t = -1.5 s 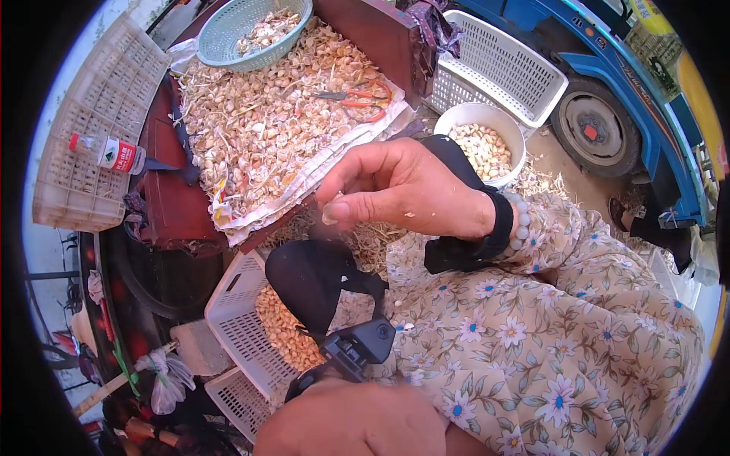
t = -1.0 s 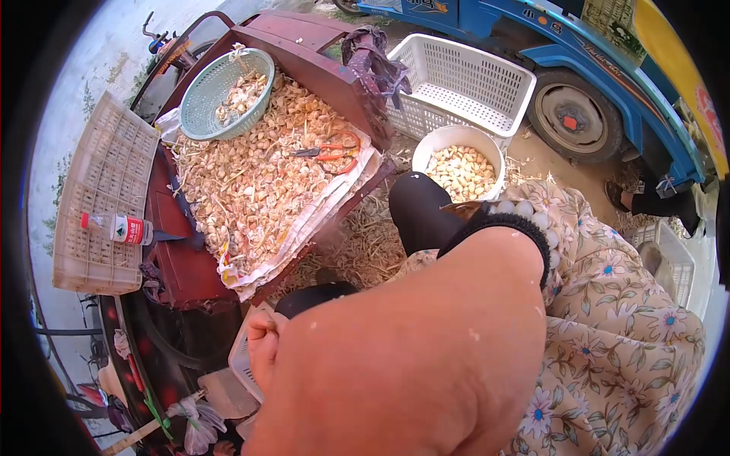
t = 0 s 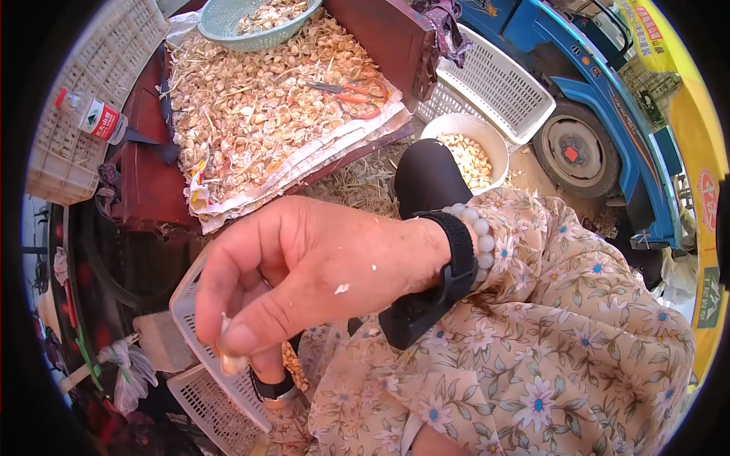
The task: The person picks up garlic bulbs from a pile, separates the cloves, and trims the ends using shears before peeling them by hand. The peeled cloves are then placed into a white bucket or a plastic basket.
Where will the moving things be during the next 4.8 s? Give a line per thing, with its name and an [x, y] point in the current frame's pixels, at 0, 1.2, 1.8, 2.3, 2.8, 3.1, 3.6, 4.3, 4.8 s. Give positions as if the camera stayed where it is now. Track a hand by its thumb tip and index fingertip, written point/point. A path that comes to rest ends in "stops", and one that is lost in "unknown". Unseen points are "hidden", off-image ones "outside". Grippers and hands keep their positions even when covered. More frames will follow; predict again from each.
orange-handled shears: [351, 93] [351, 93] [351, 93] [351, 93] [374, 112] [391, 128] [400, 115] [360, 138] [330, 109]
left hand: [260, 306]/[255, 300] [216, 105]/[198, 104] [266, 131]/[268, 119] [251, 99]/[251, 95] [392, 307]/[419, 287] [388, 308]/[411, 290] [329, 264]/[350, 239] [367, 154]/[355, 144] [343, 115]/[335, 106]
right hand: [238, 345]/[228, 340] [316, 46]/[333, 32] [293, 113]/[278, 105] [313, 86]/[304, 68] [303, 96]/[322, 103] [322, 104]/[338, 114] [344, 61]/[336, 71] [360, 58]/[338, 71] [339, 103]/[323, 96]

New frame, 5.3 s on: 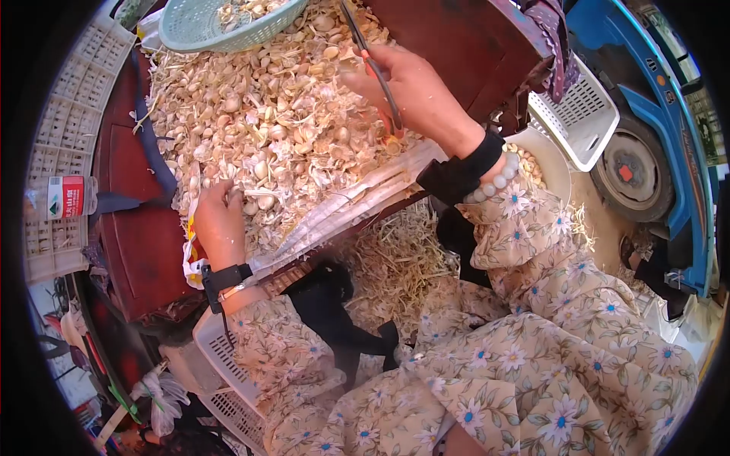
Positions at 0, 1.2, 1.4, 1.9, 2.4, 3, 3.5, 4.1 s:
orange-handled shears: [379, 78] [381, 105] stops
garlic clove: hidden [251, 236] [219, 185] hidden hidden hidden [284, 186] [343, 198]
garlic clove: hidden hidden hidden [282, 154] [302, 126] [306, 206] hidden hidden
left hand: [236, 193]/[228, 179] [247, 231]/[244, 214] [226, 183]/[224, 173] [262, 171]/[255, 150] [264, 166]/[250, 157] [262, 172]/[262, 153] [280, 196]/[277, 162] [346, 205]/[343, 179]
right hand: [359, 82]/[364, 68] [294, 192]/[301, 184] [275, 187]/[274, 172] [281, 163]/[279, 151] [300, 129]/[282, 132] [286, 189]/[286, 202] outside/[376, 455] [394, 429]/[392, 416]

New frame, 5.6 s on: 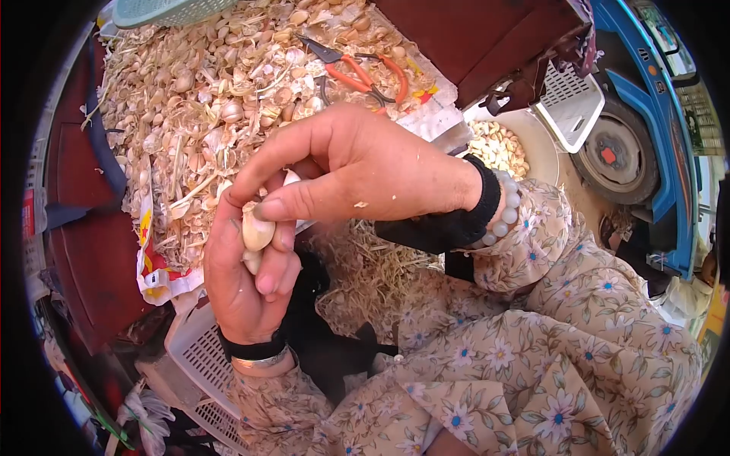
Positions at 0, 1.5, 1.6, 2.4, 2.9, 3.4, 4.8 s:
garlic clove: [257, 228] [237, 227] [259, 205] [592, 225] [575, 172] hidden hidden
left hand: [217, 218]/[260, 180] [212, 213]/[229, 193] [235, 188]/[247, 162] [598, 230]/[590, 206] [589, 175]/[582, 166] [567, 143]/[548, 141] [156, 244]/[155, 237]
right hand: [267, 201]/[253, 197] [259, 137]/[254, 125] [261, 140]/[252, 128] [674, 206]/[664, 186] [643, 200]/[640, 183] [590, 180]/[587, 162] [231, 219]/[225, 208]

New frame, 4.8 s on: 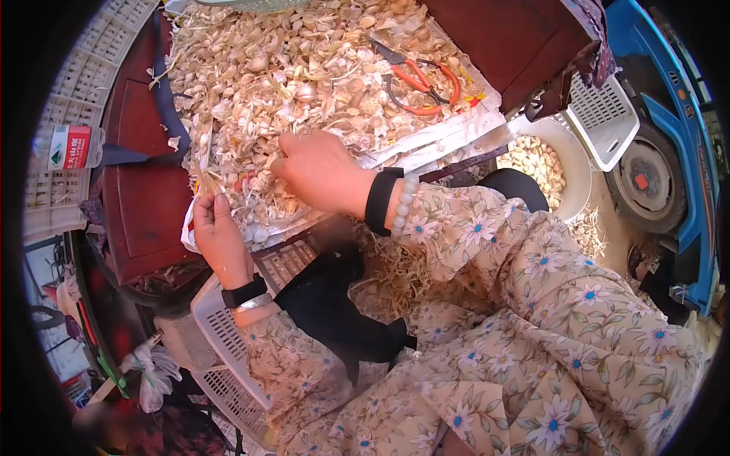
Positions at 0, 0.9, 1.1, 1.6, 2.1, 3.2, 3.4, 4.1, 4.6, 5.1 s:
garlic clove: hidden [331, 116] [339, 108] [316, 188] [318, 193] [257, 215] [309, 398] [291, 377] [283, 367] hidden
dry garlic husk: hidden [322, 178] [368, 218] hidden hidden hidden hidden hidden hidden hidden
garlic clove: hidden hidden hidden hidden hidden hidden hidden hidden [265, 146] [280, 260]
left hand: [216, 194]/[215, 189] [331, 208]/[322, 195] [366, 225]/[360, 212] [292, 185]/[309, 174] [301, 187]/[305, 180] [236, 238]/[238, 199] [288, 403]/[275, 357] outside [268, 376]/[274, 346] [241, 341]/[224, 324]
right hand: [293, 183]/[289, 173] [328, 124]/[316, 115] [327, 114]/[317, 108] [327, 201]/[307, 181] [336, 204]/[336, 181] [289, 156]/[281, 149] [285, 155]/[280, 149] [277, 156]/[273, 150] [268, 152]/[262, 148] [286, 272]/[279, 259]

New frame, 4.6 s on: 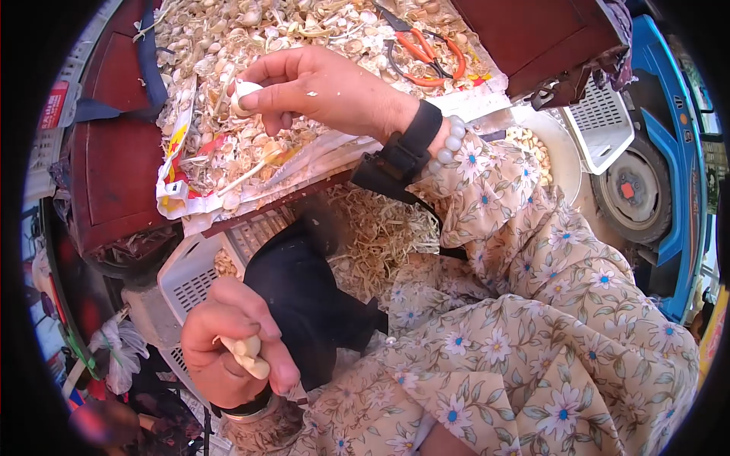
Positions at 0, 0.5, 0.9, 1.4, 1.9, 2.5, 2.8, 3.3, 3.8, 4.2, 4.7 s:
garlic clove: [245, 98] [249, 226] [293, 255] [238, 303] [306, 319] hidden hidden hidden hidden hidden hidden
dry garlic stalk: [245, 176] [245, 176] [245, 176] [245, 176] [245, 176] [245, 176] [234, 154] [229, 177] hidden hidden hidden
left hand: [230, 364]/[237, 328] [206, 317]/[189, 297] [271, 260]/[280, 232] [257, 302]/[239, 291] [320, 316]/[295, 298] [216, 289]/[197, 268] [254, 167]/[246, 151] [264, 204]/[256, 205] [243, 154]/[242, 136] [255, 155]/[253, 138] [265, 146]/[260, 132]
right hand: [248, 104]/[242, 102] [255, 240]/[249, 225] [315, 248]/[275, 248] [300, 268]/[274, 248] [292, 326]/[259, 298] [291, 152]/[286, 145] [284, 140]/[282, 134] [294, 191]/[279, 192] [305, 173]/[297, 156] [328, 129]/[326, 130] [290, 130]/[281, 123]

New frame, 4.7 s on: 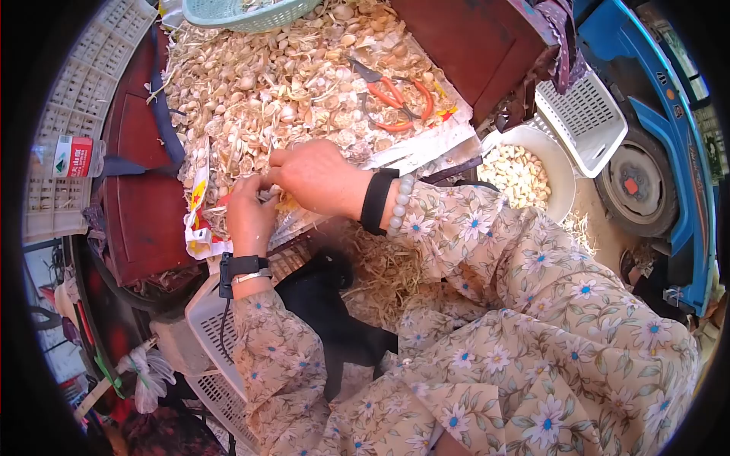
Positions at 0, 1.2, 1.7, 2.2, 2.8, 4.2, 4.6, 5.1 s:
garlic clove: hidden hidden hidden [287, 137] [290, 132] [577, 362] [565, 382] [526, 417]
small bunch of garlic cloves: hidden hidden hidden hidden [294, 158] [540, 379] [517, 375] [493, 369]
left hand: [273, 198]/[267, 186] [282, 182]/[281, 165] [267, 159]/[272, 157] [291, 164]/[285, 152] [276, 143]/[283, 134] [557, 381]/[550, 359] [552, 377]/[551, 365] [500, 350]/[513, 345]
right hand: [290, 184]/[283, 179] [294, 152]/[295, 147] [291, 149]/[285, 141] [297, 148]/[292, 123] [298, 139]/[299, 124] [591, 366]/[590, 354] [565, 395]/[580, 386] [529, 417]/[545, 409]

